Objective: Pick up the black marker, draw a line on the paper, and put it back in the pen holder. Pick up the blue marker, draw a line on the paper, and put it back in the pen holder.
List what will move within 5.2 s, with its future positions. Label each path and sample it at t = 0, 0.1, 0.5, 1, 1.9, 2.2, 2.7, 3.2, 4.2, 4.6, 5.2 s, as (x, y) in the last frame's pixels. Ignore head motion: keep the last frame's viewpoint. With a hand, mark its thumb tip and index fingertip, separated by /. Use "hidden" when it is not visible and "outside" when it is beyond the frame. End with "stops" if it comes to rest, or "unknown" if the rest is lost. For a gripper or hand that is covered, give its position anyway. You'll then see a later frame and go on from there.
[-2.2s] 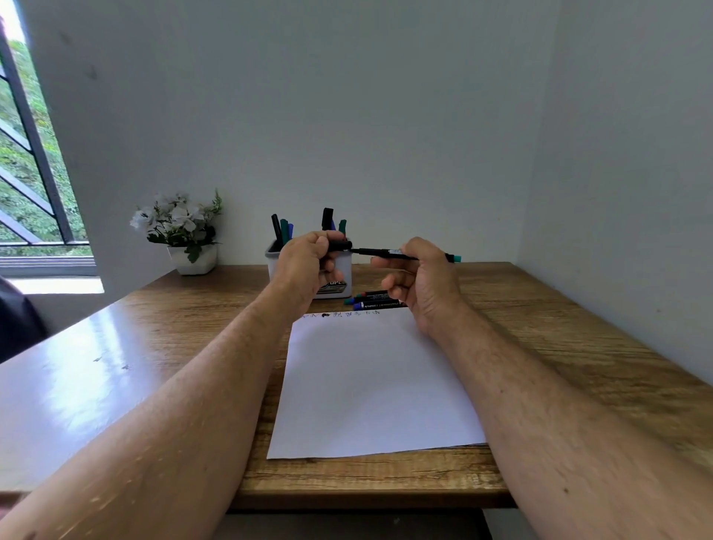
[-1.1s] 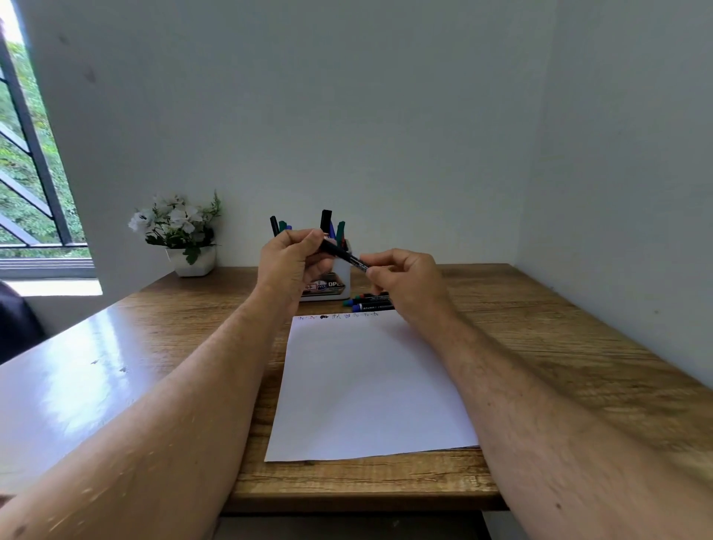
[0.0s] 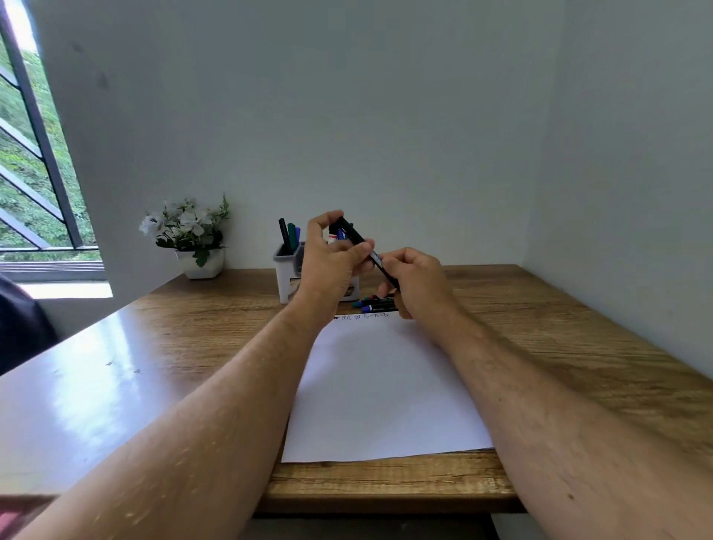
slim black marker with black cap: (373, 256) (364, 248) (334, 221) (344, 226) (350, 231) stops
thick blue marker with black and white barrel: (381, 308) (381, 308) (381, 308) (381, 308) (381, 308) (381, 308) (384, 313) (412, 250) (393, 289) (384, 269) (421, 288)
left hand: (367, 246)/(342, 216) (357, 235)/(330, 206) (329, 216)/(305, 185) (330, 223)/(334, 189) (346, 257)/(349, 232) (346, 254)/(365, 256) (350, 274)/(374, 274) (371, 277)/(383, 265) (357, 254)/(372, 242) (363, 243)/(371, 237) (342, 270)/(357, 264)
right hand: (388, 257)/(377, 266) (399, 260)/(382, 261) (407, 278)/(388, 270) (402, 283)/(384, 283) (397, 293)/(388, 294) (403, 299)/(386, 292) (402, 306)/(388, 298) (419, 246)/(414, 247) (379, 262)/(373, 287) (373, 252)/(370, 281) (414, 262)/(409, 249)

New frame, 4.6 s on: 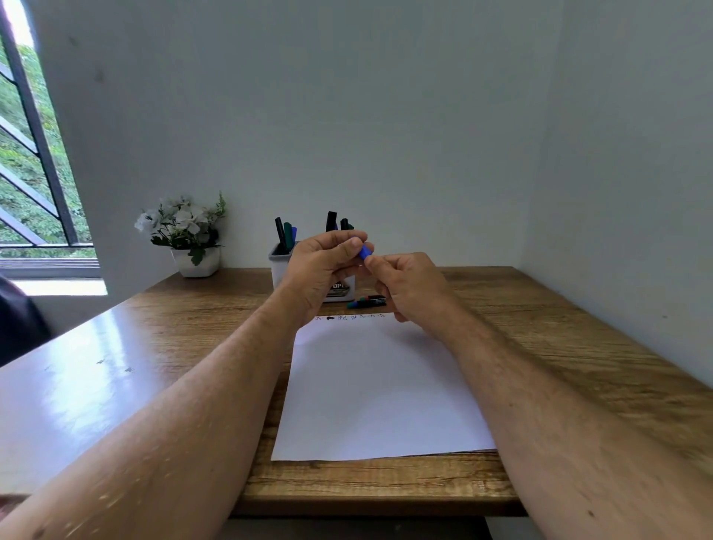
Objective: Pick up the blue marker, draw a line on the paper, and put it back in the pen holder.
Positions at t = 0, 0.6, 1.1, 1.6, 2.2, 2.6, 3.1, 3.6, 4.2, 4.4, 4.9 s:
thick blue marker with black and white barrel: (377, 271) (414, 289) (409, 268) (419, 279) (413, 284) (411, 285) (419, 277) (403, 264) (386, 259) (382, 259) (368, 259)
left hand: (358, 244)/(366, 238) (336, 270)/(352, 265) (378, 322)/(372, 316) (377, 327)/(378, 319) (377, 327)/(379, 319) (376, 327)/(379, 319) (375, 313)/(380, 313) (337, 251)/(346, 239) (332, 251)/(338, 238) (332, 252)/(340, 239) (330, 244)/(330, 235)
right hand: (367, 253)/(364, 282) (409, 263)/(404, 250) (394, 270)/(398, 276) (397, 285)/(398, 300) (391, 290)/(396, 302) (390, 289)/(393, 303) (398, 284)/(403, 296) (392, 257)/(387, 259) (395, 255)/(393, 261) (389, 252)/(388, 259) (380, 264)/(376, 257)

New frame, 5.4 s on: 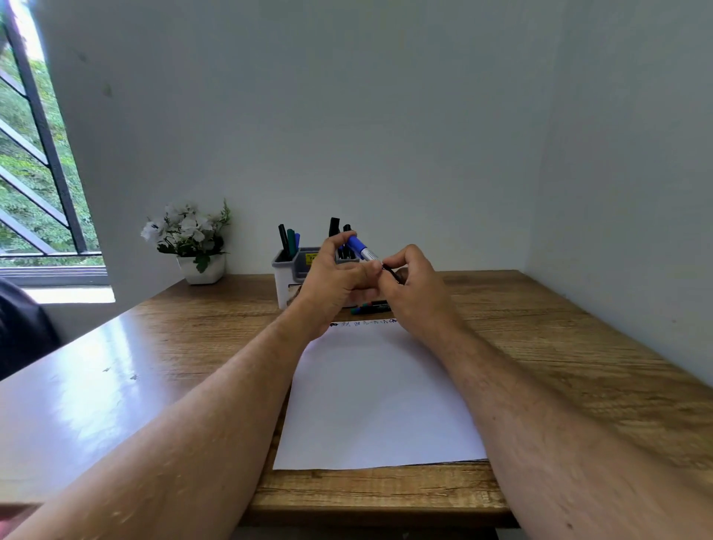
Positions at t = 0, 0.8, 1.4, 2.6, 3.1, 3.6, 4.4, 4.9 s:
thick blue marker with black and white barrel: (380, 264) (373, 261) (372, 260) (329, 219) (334, 222) (348, 243) stops
slim blue marker with black barrel and green end: (373, 310) (373, 310) (373, 310) (373, 310) (373, 310) (373, 310) (387, 314) (412, 262)
left hand: (380, 262)/(360, 236) (377, 257)/(356, 230) (378, 253)/(353, 231) (333, 228)/(307, 187) (336, 233)/(321, 188) (346, 247)/(342, 230) (355, 270)/(367, 269) (353, 256)/(350, 230)
right hand: (378, 267)/(386, 267) (377, 264)/(382, 266) (380, 261)/(383, 264) (381, 284)/(369, 285) (376, 286)/(364, 290) (378, 297)/(367, 295) (399, 311)/(387, 297) (408, 265)/(409, 256)

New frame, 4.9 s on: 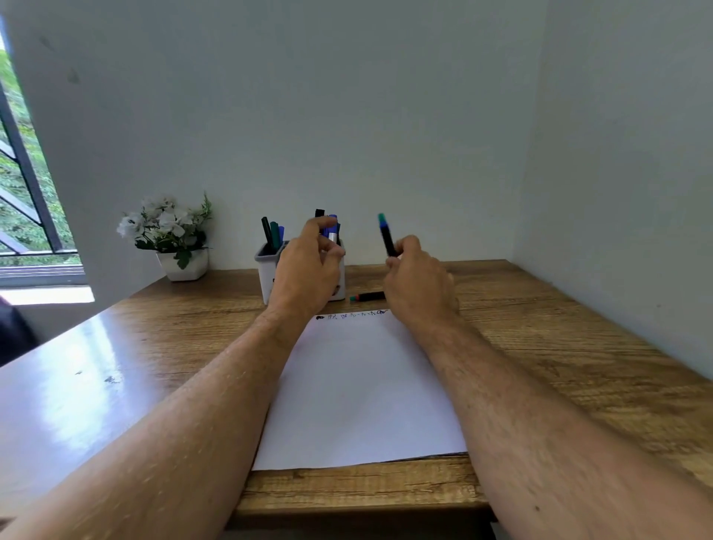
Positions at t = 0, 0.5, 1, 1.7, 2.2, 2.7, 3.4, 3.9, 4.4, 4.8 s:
slim blue marker with black barrel and green end: (392, 251) (381, 255) (383, 274) (387, 277) (388, 282) (390, 281) (415, 280) (425, 273) (426, 282) (423, 282)
left hand: (337, 248)/(334, 221) (354, 276)/(358, 262) (360, 284)/(364, 267) (362, 280)/(373, 266) (357, 281)/(375, 272) (353, 280)/(375, 273) (376, 304)/(361, 292) (388, 334)/(368, 315) stops
right hand: (394, 255)/(395, 247) (397, 241)/(417, 223) (401, 274)/(408, 269) (379, 272)/(389, 292) (373, 278)/(387, 301) (378, 277)/(392, 303) (413, 279)/(402, 257) (405, 269)/(396, 289) (400, 289)/(401, 297) (398, 285)/(404, 296)

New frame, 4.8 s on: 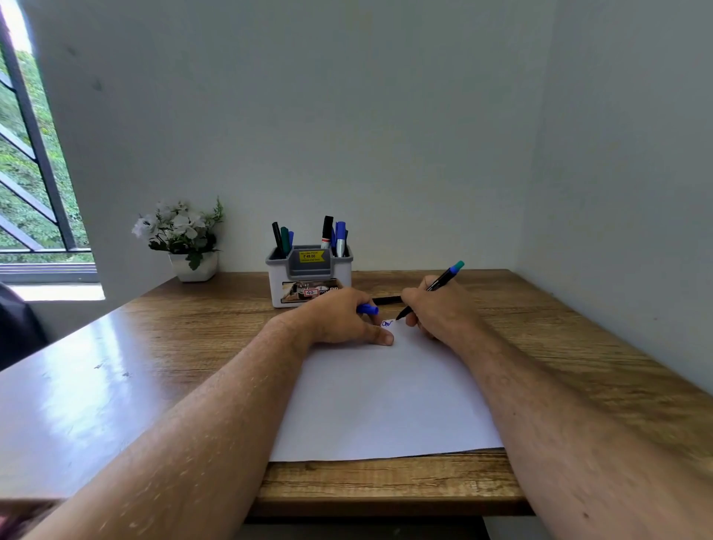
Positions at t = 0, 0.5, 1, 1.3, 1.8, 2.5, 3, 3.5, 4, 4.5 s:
slim blue marker with black barrel and green end: (430, 289) (427, 291) (434, 286) (432, 271) (411, 273) (392, 277) (381, 276) (329, 253) (297, 230) (278, 221)
left hand: (393, 337)/(377, 324) (393, 337)/(377, 323) (391, 334)/(378, 323) (355, 281)/(377, 284) (358, 284)/(377, 289) (345, 278)/(354, 276) (342, 277)/(348, 272) (309, 232)/(303, 224) (292, 216)/(284, 209) (282, 209)/(268, 196)
right hand: (405, 292)/(411, 302) (405, 293)/(409, 302) (411, 288)/(417, 298) (404, 273)/(413, 273) (407, 266)/(401, 270) (399, 271)/(381, 272) (390, 268)/(373, 270) (342, 268)/(339, 259) (345, 282)/(338, 262) (343, 288)/(331, 273)

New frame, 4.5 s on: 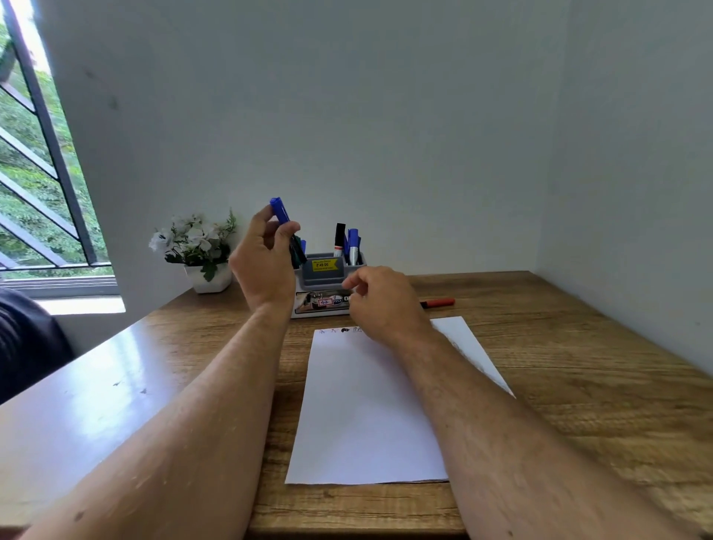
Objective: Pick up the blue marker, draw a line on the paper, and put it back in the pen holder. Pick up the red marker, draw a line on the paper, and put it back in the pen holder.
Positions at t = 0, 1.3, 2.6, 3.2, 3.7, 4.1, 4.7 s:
slim blue marker with black barrel and green end: (290, 232) hidden (291, 249) stops
slim red marker with black barrel: (426, 304) (408, 307) (394, 297) (400, 289) (448, 315) (458, 266) (458, 292)
left hand: (294, 220)/(279, 207) (309, 244)/(304, 219) (373, 286)/(386, 282) (374, 278)/(384, 270) (387, 305)/(407, 313) (412, 339)/(419, 326) (410, 340)/(418, 329)
right hand: (357, 298)/(344, 283) (397, 317)/(385, 306) (410, 303)/(405, 297) (382, 286)/(410, 314) (448, 304)/(426, 288) (442, 279)/(435, 290) (436, 302)/(437, 313)

